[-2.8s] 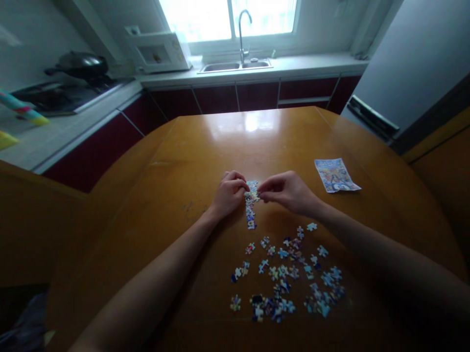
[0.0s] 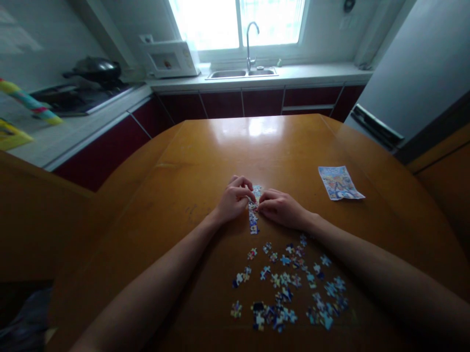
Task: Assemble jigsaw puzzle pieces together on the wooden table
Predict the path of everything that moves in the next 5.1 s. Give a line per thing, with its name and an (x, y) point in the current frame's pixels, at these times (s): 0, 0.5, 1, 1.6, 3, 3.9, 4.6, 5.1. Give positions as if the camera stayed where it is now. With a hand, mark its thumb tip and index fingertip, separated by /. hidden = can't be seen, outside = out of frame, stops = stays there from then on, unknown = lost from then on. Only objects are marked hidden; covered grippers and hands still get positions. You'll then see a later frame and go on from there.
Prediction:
left hand: (248, 195)/(257, 204) (247, 196)/(256, 202) (250, 200)/(259, 209) (254, 201)/(259, 209) (255, 203)/(259, 211) (249, 199)/(258, 206) stops
right hand: (262, 210)/(258, 215) (263, 211)/(259, 215) (267, 205)/(261, 210) (267, 207)/(261, 213) (266, 207)/(260, 213) (282, 182)/(274, 183) (298, 267)/(297, 264) (300, 265)/(298, 269)

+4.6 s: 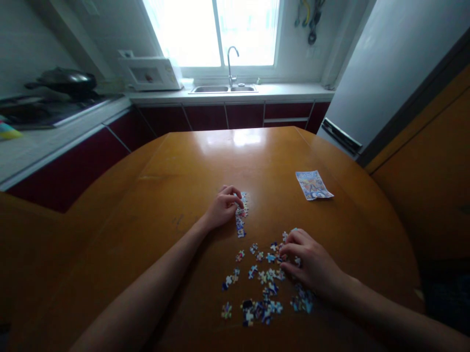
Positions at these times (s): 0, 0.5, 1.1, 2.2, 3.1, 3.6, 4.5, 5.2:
pinkish patterned jigsaw piece: (280, 258) (278, 257) (253, 202) (250, 204) (247, 211) (243, 216) stops
left hand: (234, 205)/(243, 210) (235, 205)/(244, 211) (247, 207)/(249, 198) (248, 211)/(248, 206) (239, 202)/(244, 207) (236, 204)/(241, 208) (236, 209)/(243, 215) (239, 212)/(246, 219)
right hand: (283, 263)/(281, 260) (284, 261)/(282, 264) (254, 201)/(254, 194) (250, 204)/(250, 203) (251, 213)/(249, 216) (248, 219)/(244, 224) (251, 214)/(245, 215) (253, 216)/(248, 221)

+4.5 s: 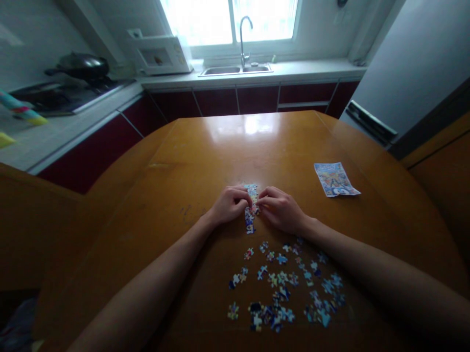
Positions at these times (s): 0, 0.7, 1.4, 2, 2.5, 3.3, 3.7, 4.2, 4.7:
right hand: (262, 209)/(255, 209) (263, 210)/(258, 216) (265, 210)/(257, 215) (264, 210)/(257, 215) (263, 210)/(257, 217) (263, 209)/(257, 216) (263, 211)/(258, 217) (265, 207)/(257, 214) (271, 198)/(265, 205)

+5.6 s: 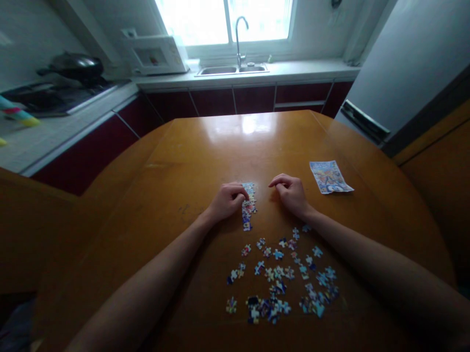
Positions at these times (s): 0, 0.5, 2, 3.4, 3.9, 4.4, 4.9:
dark blue and white jigsaw piece: (281, 286) (281, 286) (280, 283) (253, 217) stops
left hand: (242, 197)/(248, 202) (241, 196)/(248, 201) (242, 195)/(248, 200) (242, 198)/(248, 204) (242, 198)/(249, 203) (242, 198)/(250, 203) (244, 205)/(248, 215)
right hand: (277, 185)/(270, 188) (283, 183)/(277, 180) (280, 292)/(282, 289) (252, 220)/(254, 216) (251, 221)/(254, 217) (252, 221)/(253, 217) (266, 200)/(260, 201)

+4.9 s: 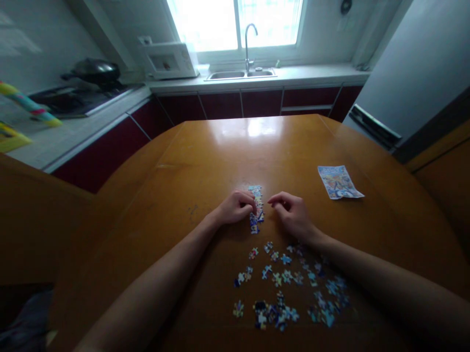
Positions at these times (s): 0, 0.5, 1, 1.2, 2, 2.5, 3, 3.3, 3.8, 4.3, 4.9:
right hand: (275, 203)/(268, 204) (284, 196)/(279, 196) (278, 201)/(271, 203) (286, 193)/(280, 194) (271, 217)/(263, 223) (279, 201)/(272, 206) (275, 207)/(267, 214) (274, 211)/(264, 218) (273, 214)/(262, 221) stops

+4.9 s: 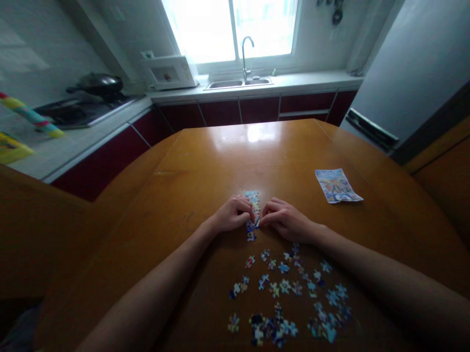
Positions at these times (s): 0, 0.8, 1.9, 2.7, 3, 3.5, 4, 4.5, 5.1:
navy and light blue jigsaw piece: (318, 277) (318, 277) (318, 277) (318, 277) (318, 277) (316, 272) (308, 231) (281, 234) (257, 231)
left hand: (251, 215)/(255, 226) (247, 211)/(253, 220) stops
right hand: (269, 222)/(259, 230) (278, 203)/(268, 207) (289, 190)/(287, 187) (302, 230)/(296, 231) (324, 267)/(322, 274) (324, 282)/(322, 279) (308, 233)/(304, 227) (280, 239)/(279, 235) (260, 234)/(257, 230)

